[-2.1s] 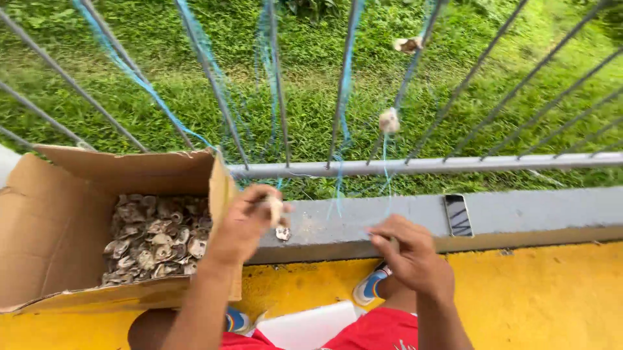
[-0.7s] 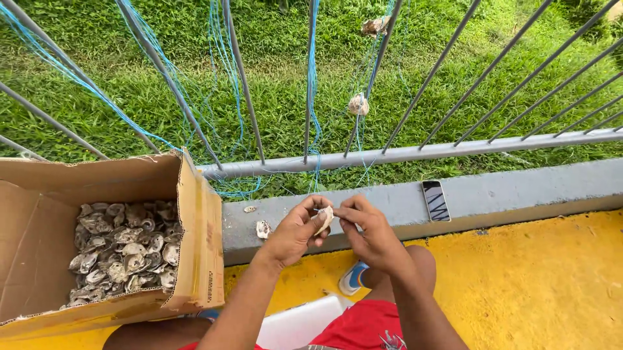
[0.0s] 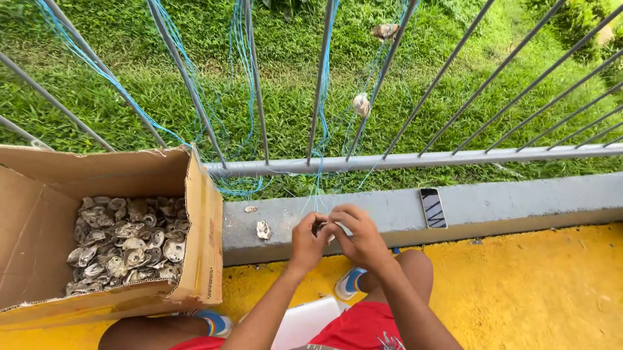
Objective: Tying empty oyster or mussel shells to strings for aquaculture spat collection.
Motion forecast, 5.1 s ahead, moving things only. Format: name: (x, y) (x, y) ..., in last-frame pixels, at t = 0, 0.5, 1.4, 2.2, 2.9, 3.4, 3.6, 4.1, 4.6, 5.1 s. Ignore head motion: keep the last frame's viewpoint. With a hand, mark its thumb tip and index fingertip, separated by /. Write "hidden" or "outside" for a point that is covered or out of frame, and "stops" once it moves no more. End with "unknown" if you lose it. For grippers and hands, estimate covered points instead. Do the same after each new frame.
pale oyster shell: (322, 227) (329, 208) (337, 183) (329, 186) (342, 194) (341, 198) (340, 197) (337, 190) (332, 179) (333, 180)
thin blue string: (367, 177) (345, 231) (361, 218) (372, 180) (365, 195) (364, 190) (362, 187) (363, 190) (373, 189) (373, 186)
left hand: (332, 224)/(328, 223) (329, 208)/(327, 205) (337, 182)/(336, 176) (332, 184)/(329, 178) (346, 195)/(346, 188) (341, 197)/(344, 189) (342, 197)/(341, 187) (341, 191)/(338, 186) (335, 178)/(331, 172) (335, 180)/(331, 175)
right hand: (332, 227)/(329, 217) (354, 243)/(352, 244) (386, 243)/(384, 244) (364, 218)/(364, 214) (366, 173)/(357, 171) (346, 188)/(343, 178) (345, 187)/(345, 180) (356, 199)/(354, 185) (368, 191)/(363, 178) (377, 162)/(379, 155)

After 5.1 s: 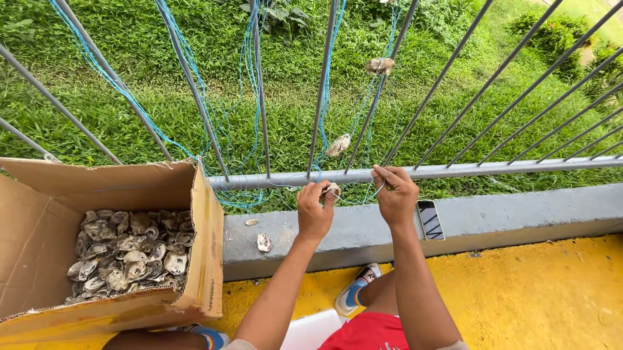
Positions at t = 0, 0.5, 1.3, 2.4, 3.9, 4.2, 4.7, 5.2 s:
pale oyster shell: (332, 191) (342, 198) (338, 201) (343, 199) (342, 194) (337, 196) (342, 194) (342, 196)
thin blue string: (371, 195) (357, 202) (344, 181) (350, 184) (344, 208) (342, 185) stops
left hand: (333, 191)/(329, 185) (341, 198)/(342, 188) (338, 199)/(342, 198) (342, 198)/(340, 197) (338, 192)/(343, 193) stops
right hand: (373, 172)/(376, 165) (352, 179)/(348, 166) (347, 237)/(342, 236) (362, 186)/(359, 177) (348, 214)/(343, 216) (350, 191)/(346, 184) (345, 196)/(345, 194) (346, 196)/(343, 196)

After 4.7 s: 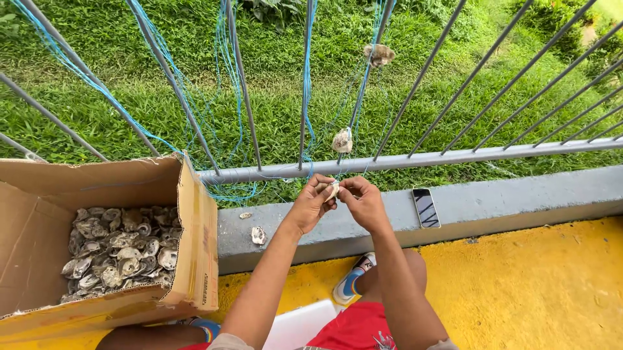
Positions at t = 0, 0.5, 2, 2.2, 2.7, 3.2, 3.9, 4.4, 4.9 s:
thin blue string: (339, 177) (339, 181) (335, 181) (338, 184) (339, 208) (327, 205) (332, 208) (332, 216) (361, 180)
left hand: (331, 186)/(333, 183) (331, 189)/(333, 186) (329, 193)/(331, 188) (329, 192)/(331, 187) (332, 189)/(336, 182) (325, 220)/(328, 221) (321, 221)/(326, 218) (351, 165)/(354, 155) (356, 149)/(356, 138)
right hand: (339, 190)/(338, 189) (340, 190)/(336, 191) (342, 185)/(338, 180) (344, 189)/(341, 187) (341, 216)/(337, 218) (331, 236)/(331, 240) (326, 241)/(325, 245) (325, 245)/(325, 250) (355, 235)/(352, 240)

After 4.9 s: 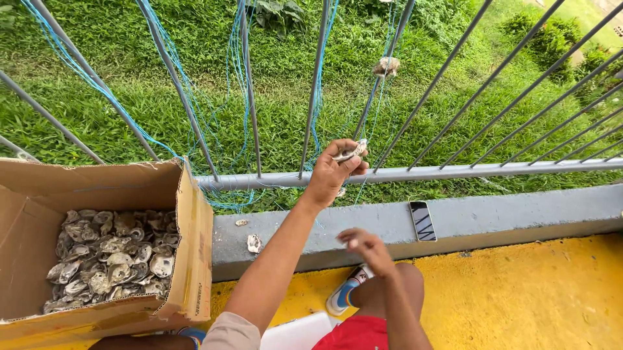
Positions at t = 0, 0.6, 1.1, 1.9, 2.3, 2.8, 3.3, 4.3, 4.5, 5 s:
white oyster shell: (350, 153) (347, 156) (347, 152) (346, 145) (343, 140) (346, 139) (337, 143) stops
thin blue string: (360, 190) (375, 120) (363, 132) (362, 127) (356, 124) (359, 124) (358, 129) stops
left hand: (356, 159)/(356, 148) (351, 163)/(349, 141) (344, 158)/(350, 146) (342, 146)/(349, 138) (341, 144)/(345, 132) (340, 138)/(347, 134) (346, 148)/(346, 134) (336, 145)/(342, 131) (338, 148)/(342, 132) (343, 138)/(344, 132)
right hand: (351, 244)/(347, 249) (372, 137)/(372, 127) (363, 138)/(359, 139) (362, 138)/(358, 138) (357, 138)/(352, 138) (356, 139)/(358, 143) (364, 136)/(362, 126) (353, 139)/(348, 128) (354, 142)/(353, 134) (347, 151)/(348, 148)

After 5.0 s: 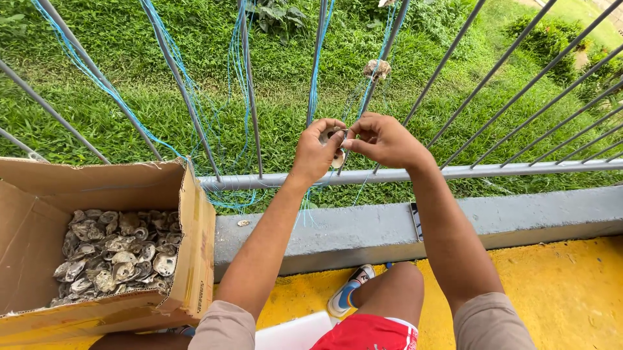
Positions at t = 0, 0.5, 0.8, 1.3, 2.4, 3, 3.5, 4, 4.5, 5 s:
pale oyster shell: (338, 159) (338, 159) (338, 159) (338, 159) (338, 159) (336, 190) (337, 189) (343, 191) (348, 192) (348, 192)
white oyster shell: (337, 135) (338, 136) (345, 137) (341, 141) (348, 143) (357, 132) stops
mottled oyster shell: (254, 240) (254, 240) (254, 240) (254, 240) (254, 240) (254, 240) (254, 240) (254, 240) (254, 240) (288, 236)
thin blue string: (353, 126) (356, 125) (357, 122) (349, 141) (345, 163) (347, 168) (341, 205) (341, 216) (361, 190) (361, 190)
left hand: (343, 134)/(344, 128) (344, 135)/(345, 127) (344, 135)/(349, 135) (337, 134)/(340, 136) (344, 138)/(345, 137) (340, 175)/(344, 167) (340, 177)/(339, 175) (348, 185)/(349, 182) (260, 224)/(258, 220) (292, 248)/(289, 239)
right hand: (347, 145)/(347, 143) (360, 126)/(360, 130) (361, 121)/(361, 122) (352, 144)/(349, 143) (346, 160)/(342, 159) (343, 180)/(335, 173) (339, 218)/(335, 217) (341, 230)/(340, 240) (389, 236)/(390, 242) (394, 260)/(396, 254)

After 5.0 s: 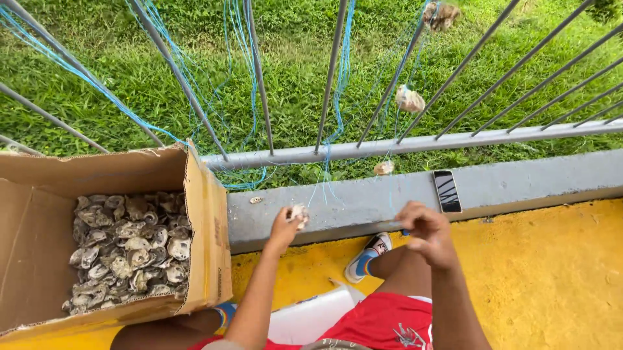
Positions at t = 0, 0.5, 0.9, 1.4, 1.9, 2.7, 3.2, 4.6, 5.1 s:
mottled oyster shell: (298, 216) (318, 235) (330, 243) (327, 238) (319, 230) (322, 221) (321, 226) stops
thin blue string: (390, 194) (365, 194) (372, 192) (363, 185) (335, 198) stops
left hand: (301, 217)/(298, 208) (316, 207)/(329, 205) (324, 206)/(338, 203) (328, 213)/(335, 212) (326, 215)/(321, 210) (322, 212)/(321, 207) (327, 214)/(322, 209) (331, 219)/(327, 221) (327, 216)/(321, 215)
right hand: (412, 238)/(414, 231) (353, 216)/(351, 211) (342, 211)/(345, 205) (343, 221)/(342, 203) (334, 226)/(333, 219) (333, 233)/(334, 232) (343, 201)/(343, 197) (331, 214)/(329, 212) (327, 214)/(327, 213)

